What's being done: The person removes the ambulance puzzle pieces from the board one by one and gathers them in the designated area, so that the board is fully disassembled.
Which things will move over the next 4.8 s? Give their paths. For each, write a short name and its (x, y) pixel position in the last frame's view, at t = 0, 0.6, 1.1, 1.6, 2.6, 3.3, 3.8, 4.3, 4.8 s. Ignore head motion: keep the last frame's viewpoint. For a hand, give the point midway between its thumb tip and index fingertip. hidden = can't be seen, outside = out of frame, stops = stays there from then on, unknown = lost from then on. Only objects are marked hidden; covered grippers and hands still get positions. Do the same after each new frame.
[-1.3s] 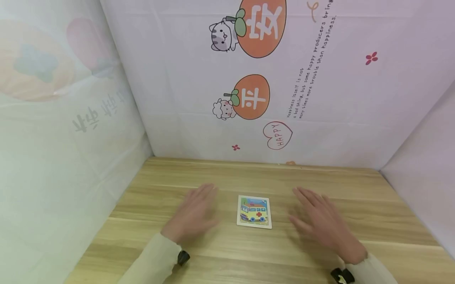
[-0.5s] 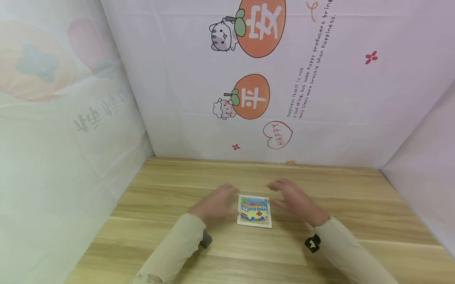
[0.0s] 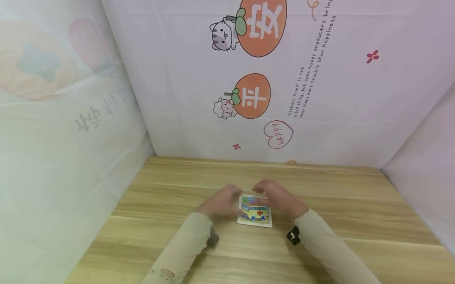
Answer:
green corner puzzle piece: (245, 200) (245, 200) (245, 200) (244, 200) (244, 200) (243, 200) (243, 199) (243, 198) (254, 194)
right hand: (257, 197) (250, 200) (249, 201) (249, 203) (250, 202) (249, 197) (249, 196) (249, 193) (259, 189)

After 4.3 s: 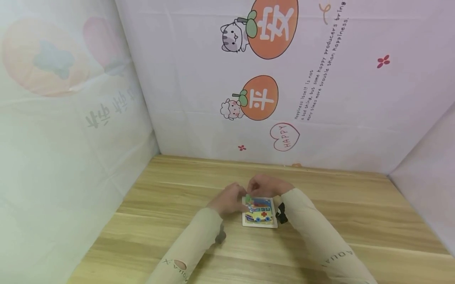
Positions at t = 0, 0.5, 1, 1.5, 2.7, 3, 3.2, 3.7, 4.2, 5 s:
green corner puzzle piece: (249, 200) (259, 196) (279, 194) (290, 196) stops
right hand: (255, 195) (265, 191) (285, 189) (295, 192) (290, 193) (283, 190) (275, 192) (264, 202) stops

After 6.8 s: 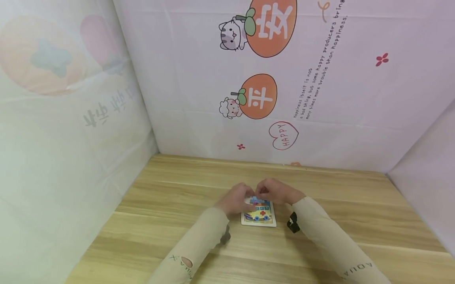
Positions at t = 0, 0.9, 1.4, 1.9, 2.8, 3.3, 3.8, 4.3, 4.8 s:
blue and red puzzle piece: (256, 200) (270, 194) (286, 194) (305, 195) (306, 197) stops
right hand: (261, 197) (275, 191) (292, 191) (309, 194) (310, 196) (307, 192) (289, 197) (274, 201) (270, 204)

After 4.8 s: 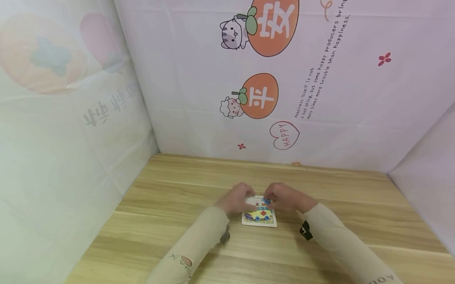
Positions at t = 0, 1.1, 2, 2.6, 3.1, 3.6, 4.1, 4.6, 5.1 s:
blue corner puzzle piece: (267, 201) (266, 202) (265, 201) (267, 201) (279, 198) (302, 199) (324, 201) stops
right hand: (270, 204) (270, 205) (270, 200) (271, 196) (283, 194) (307, 196) (327, 197) stops

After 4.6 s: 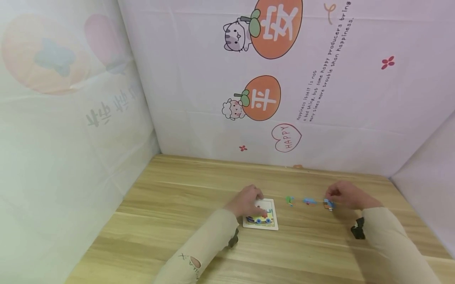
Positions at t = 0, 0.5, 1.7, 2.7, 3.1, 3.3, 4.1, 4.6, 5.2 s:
left hand: (269, 207) (270, 207) (258, 205) (256, 212) stops
right hand: (332, 201) (330, 201) (288, 199) (259, 212) (259, 213) (259, 213) (259, 210) (257, 208) (261, 205)

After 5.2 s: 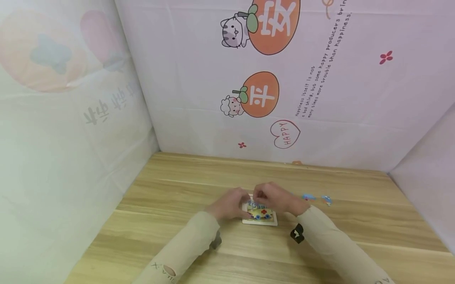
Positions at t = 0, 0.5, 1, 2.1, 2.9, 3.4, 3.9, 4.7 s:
ambulance windshield puzzle piece: (254, 205) (269, 203) (288, 207) (294, 210) (294, 211) hidden hidden hidden
right hand: (260, 201) (275, 201) (295, 203) (300, 207) (292, 206) (271, 203) (266, 204) (264, 207)

